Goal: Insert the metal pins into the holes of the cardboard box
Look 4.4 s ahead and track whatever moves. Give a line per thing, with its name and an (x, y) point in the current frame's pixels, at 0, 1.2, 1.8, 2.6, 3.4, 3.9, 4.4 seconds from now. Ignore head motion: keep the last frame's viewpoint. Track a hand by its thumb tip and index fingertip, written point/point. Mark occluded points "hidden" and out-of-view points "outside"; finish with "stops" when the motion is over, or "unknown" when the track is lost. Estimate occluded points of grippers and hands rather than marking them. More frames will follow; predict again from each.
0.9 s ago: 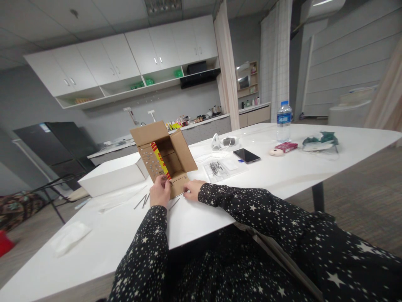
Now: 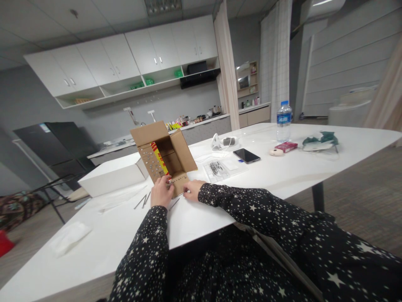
left hand: (171, 185)/(171, 178) (171, 183)/(172, 180) (172, 183)/(173, 183) (181, 194)/(179, 196) stops

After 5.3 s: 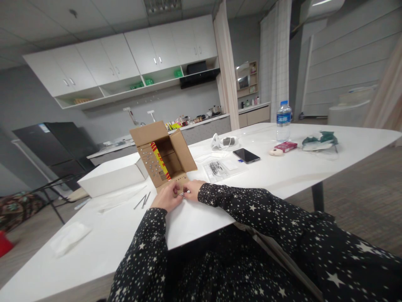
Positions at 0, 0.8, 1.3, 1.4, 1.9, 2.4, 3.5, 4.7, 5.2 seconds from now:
thin metal pin: (178, 194) (175, 187) (173, 184) (173, 183) (170, 180) (169, 180) (171, 178) (172, 181) hidden
left hand: (179, 196)/(180, 191) (178, 193)/(178, 196) (176, 187)/(176, 187) (174, 185)/(175, 185) (169, 181)/(170, 180) (170, 181)/(171, 179) (172, 180)/(173, 176) (172, 182)/(174, 182) (174, 184)/(175, 182)

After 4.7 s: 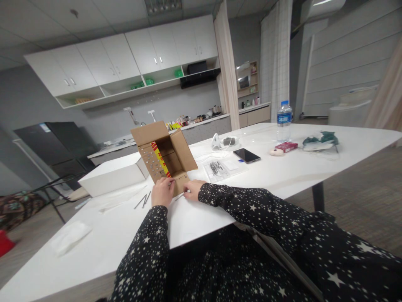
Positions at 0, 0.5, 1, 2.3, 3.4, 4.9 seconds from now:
thin metal pin: (180, 197) (180, 197) hidden (183, 193) hidden (172, 179)
left hand: (173, 182)/(174, 181) (175, 184)/(175, 181) (179, 188)/(179, 188) (183, 193)/(181, 196) (179, 187)/(178, 187) (173, 180)/(173, 178)

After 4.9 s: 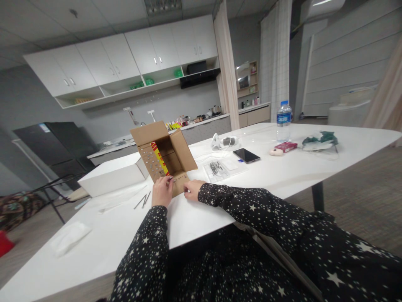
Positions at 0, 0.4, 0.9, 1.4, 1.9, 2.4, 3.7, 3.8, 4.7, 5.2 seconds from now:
left hand: (172, 180)/(173, 178) (173, 180)/(174, 178) (174, 180)/(175, 179) (173, 180)/(174, 176) (173, 180)/(173, 179) (174, 182)/(175, 180) (175, 183)/(176, 182) (175, 183)/(176, 182) (185, 194)/(185, 194) (185, 195)/(185, 196)
right hand: (186, 195)/(186, 194) (186, 195)/(186, 194) (186, 195)/(185, 194) (185, 195)/(185, 194) (185, 195)/(186, 194) (185, 196)/(186, 194) (186, 194)/(186, 192) (186, 193)/(186, 191) (194, 187)/(194, 185) (192, 190)/(191, 187)

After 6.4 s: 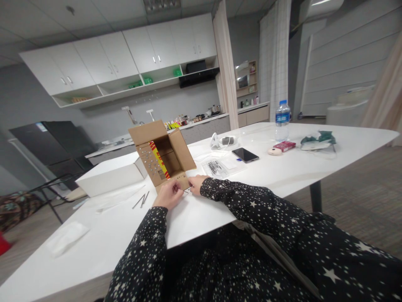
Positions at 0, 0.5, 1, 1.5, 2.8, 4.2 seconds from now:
thin metal pin: (186, 190) (170, 178) (171, 177) (175, 176) hidden hidden
left hand: (180, 190)/(179, 191) (171, 181)/(171, 178) (171, 180)/(172, 178) (174, 178)/(176, 175) (176, 180)/(177, 178) (176, 182)/(177, 180)

